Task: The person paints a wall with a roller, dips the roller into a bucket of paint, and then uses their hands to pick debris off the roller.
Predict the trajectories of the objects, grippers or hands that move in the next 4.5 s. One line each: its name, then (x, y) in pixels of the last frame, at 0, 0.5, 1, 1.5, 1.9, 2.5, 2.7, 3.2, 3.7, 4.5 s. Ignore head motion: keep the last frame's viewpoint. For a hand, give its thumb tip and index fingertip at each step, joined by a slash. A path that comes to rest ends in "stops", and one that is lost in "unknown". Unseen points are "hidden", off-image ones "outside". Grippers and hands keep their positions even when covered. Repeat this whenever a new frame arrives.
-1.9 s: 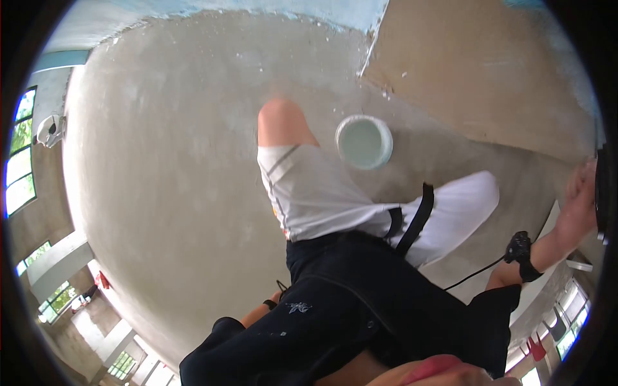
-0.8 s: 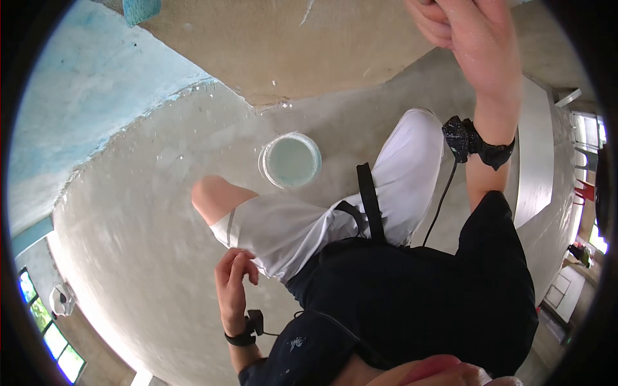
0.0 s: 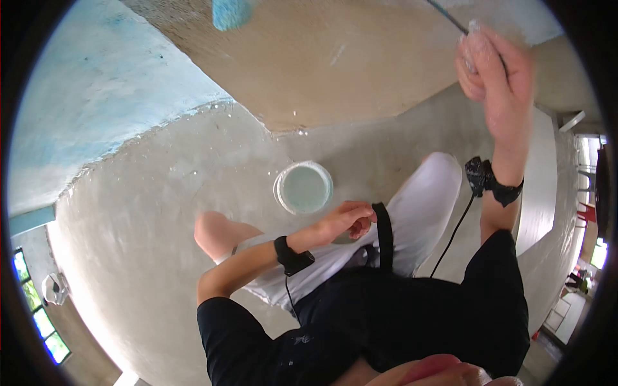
blue paint roller: (436, 8) (185, 40) (207, 93) (143, 80) outside outside outside (347, 2) outside outside
left hand: (370, 212)/(372, 222) (378, 209)/(382, 220) (433, 280)/(435, 262) (440, 265)/(430, 272) (433, 252)/(428, 255) (393, 203)/(394, 200) (389, 202)/(390, 201) (384, 207)/(384, 208) (390, 212)/(390, 212) (386, 216)/(386, 217)
right hand: (472, 39)/(462, 58) (442, 32)/(446, 69) (435, 82)/(435, 120) (458, 68)/(464, 121) (480, 33)/(465, 54) (372, 11)/(368, 61) (336, 67)/(332, 110) (337, 85)/(338, 120) (293, 65)/(293, 112) (250, 61)/(259, 102)

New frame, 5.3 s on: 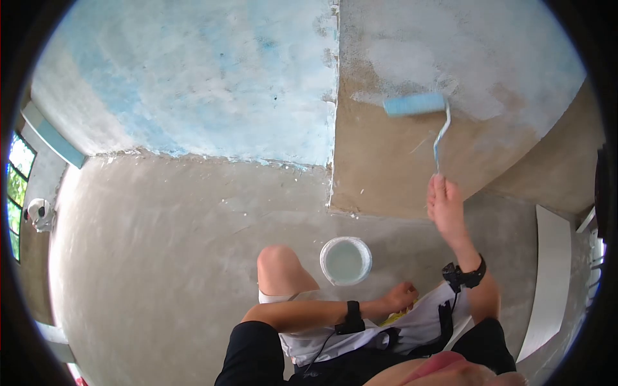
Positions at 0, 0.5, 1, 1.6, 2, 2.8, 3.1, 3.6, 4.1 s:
blue paint roller: (445, 126) (517, 112) (522, 116) (536, 141) (534, 127) (517, 141) (520, 129) (541, 157) (554, 159)
right hand: (437, 172)/(433, 193) (498, 153)/(485, 172) (508, 157)/(497, 175) (514, 175)/(503, 192) (518, 163)/(505, 181) (502, 175)/(492, 194) (498, 156)/(487, 174) (502, 180)/(490, 192) (515, 186)/(509, 191)

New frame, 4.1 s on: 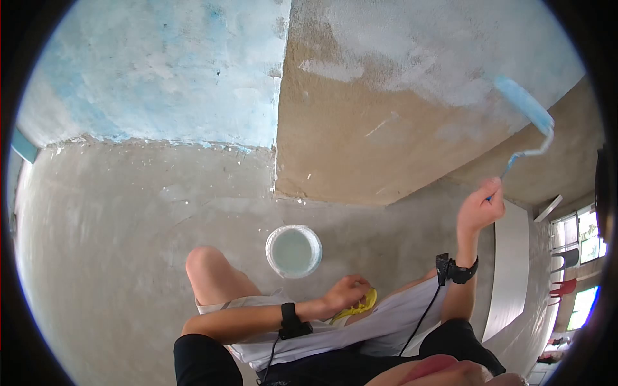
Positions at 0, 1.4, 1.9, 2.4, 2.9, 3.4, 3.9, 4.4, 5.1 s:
blue paint roller: (539, 151) hidden hidden hidden hidden (513, 161) (477, 156) (490, 139) (475, 153)
left hand: (368, 289)/(370, 288) (302, 339)/(332, 319) (300, 355)/(322, 341) (298, 353)/(310, 344) (302, 254)/(313, 245) (337, 230)/(339, 216) (334, 238)/(340, 225) (344, 237)/(354, 226) (316, 221)/(322, 208)
right hand: (493, 176)/(484, 180) (493, 174)/(479, 192) (491, 174)/(480, 191) (489, 174)/(478, 190) (489, 173)/(487, 177) (491, 175)/(478, 180) (444, 182)/(430, 198) (454, 162)/(436, 175) (441, 174)/(425, 191)

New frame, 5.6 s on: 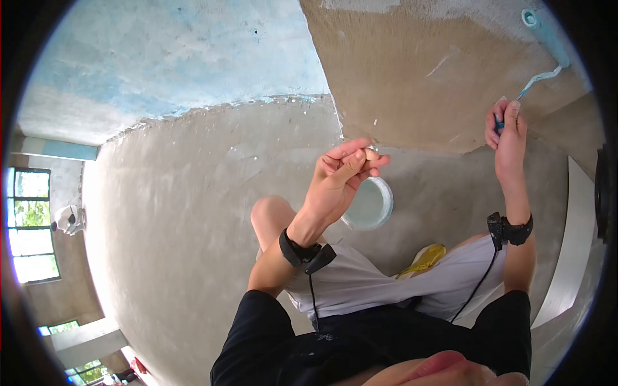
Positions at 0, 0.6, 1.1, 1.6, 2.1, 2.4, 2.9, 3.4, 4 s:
blue paint roller: (547, 74) (546, 66) (552, 66) hidden (578, 104) (585, 100) hidden (542, 94) (551, 95)
left hand: (357, 155)/(369, 142) (363, 146)/(375, 125) (390, 181)/(390, 152) (402, 208)/(404, 182) (413, 247)/(415, 232) (414, 252)/(415, 241) (418, 258)/(412, 249) (414, 252)/(409, 246) (409, 197)/(437, 207)
right hand: (515, 99)/(502, 119) (512, 88)/(497, 108) (517, 90)/(502, 110) (553, 112)/(537, 124) (548, 121)/(532, 136) (554, 111)/(536, 123) (561, 113)/(543, 127) (509, 113)/(493, 132) (521, 109)/(506, 125)

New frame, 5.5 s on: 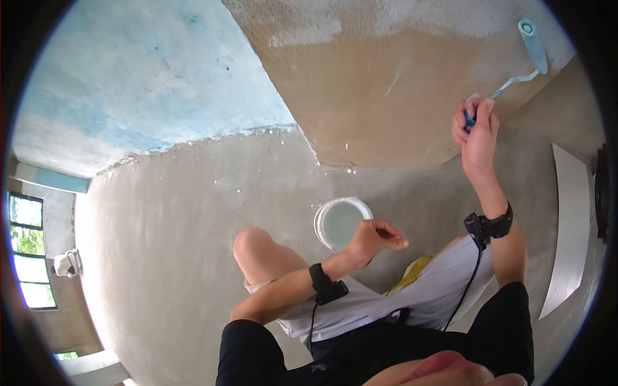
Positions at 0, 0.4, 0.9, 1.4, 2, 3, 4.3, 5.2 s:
blue paint roller: (523, 78) (521, 82) (517, 84) (516, 81) (511, 80) (501, 80) (506, 76) (497, 76)
left hand: (403, 245)/(400, 237) (399, 237)/(405, 227) (399, 232)/(406, 223) (397, 233)/(404, 223) (399, 233)/(406, 224) (400, 233)/(408, 225) (403, 231)/(411, 222) (398, 229)/(405, 222)
right hand: (489, 96)/(474, 115) (491, 104)/(478, 125) (494, 110)/(474, 131) (496, 108)/(478, 134) (493, 108)/(477, 133) (447, 149)/(470, 135) (445, 134)/(468, 121) (443, 141)/(462, 124)

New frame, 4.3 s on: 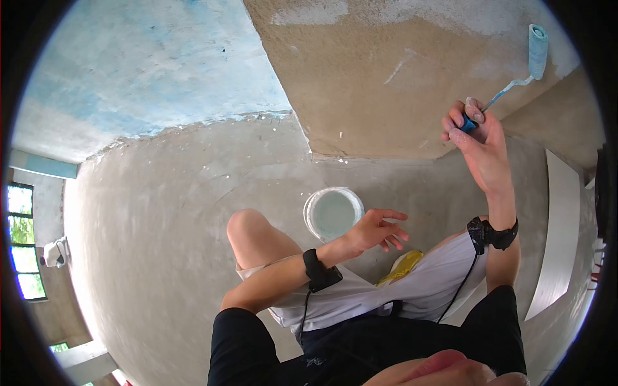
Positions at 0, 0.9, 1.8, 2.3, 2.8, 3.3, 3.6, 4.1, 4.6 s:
blue paint roller: (519, 82) (510, 81) (471, 48) (471, 57) (476, 57) (498, 63) (478, 69) (466, 64) (480, 60)
left hand: (398, 227)/(406, 219) (393, 226)/(400, 218) (400, 149)/(396, 137) (392, 147)/(395, 151) (391, 158)/(397, 161) (390, 214)/(392, 220) (383, 225)/(389, 218) (386, 228)/(398, 219) (381, 228)/(394, 217)
right hand: (452, 134)/(476, 122) (448, 140)/(469, 124) (402, 138)/(432, 124) (403, 145)/(430, 130) (409, 143)/(436, 128) (426, 139)/(454, 129) (420, 151)/(443, 136) (414, 151)/(437, 132) (416, 143)/(436, 125)

